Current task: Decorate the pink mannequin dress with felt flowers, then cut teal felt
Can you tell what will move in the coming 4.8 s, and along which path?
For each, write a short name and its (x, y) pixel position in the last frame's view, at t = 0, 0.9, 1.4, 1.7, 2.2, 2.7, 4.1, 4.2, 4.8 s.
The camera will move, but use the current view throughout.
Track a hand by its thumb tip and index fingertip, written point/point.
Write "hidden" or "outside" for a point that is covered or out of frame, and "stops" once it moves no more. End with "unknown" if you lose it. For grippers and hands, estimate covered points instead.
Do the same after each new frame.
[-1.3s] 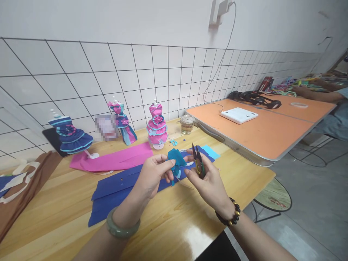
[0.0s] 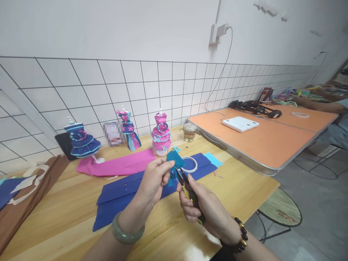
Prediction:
green and yellow thread snips: (190, 193) (188, 196) (185, 198) (197, 180) (199, 173) (201, 173) (180, 189) stops
left hand: (175, 161)/(170, 168) (176, 161)/(172, 170) (173, 159)/(168, 168) (175, 160)/(171, 167) (181, 164)/(178, 170) (180, 162)/(179, 165) (176, 159)/(174, 165) stops
right hand: (189, 174)/(179, 190) (188, 174)/(178, 188) (187, 176)/(175, 190) (188, 174)/(184, 174) (182, 172)/(185, 173) (186, 172)/(188, 168) (183, 171)/(172, 180) stops

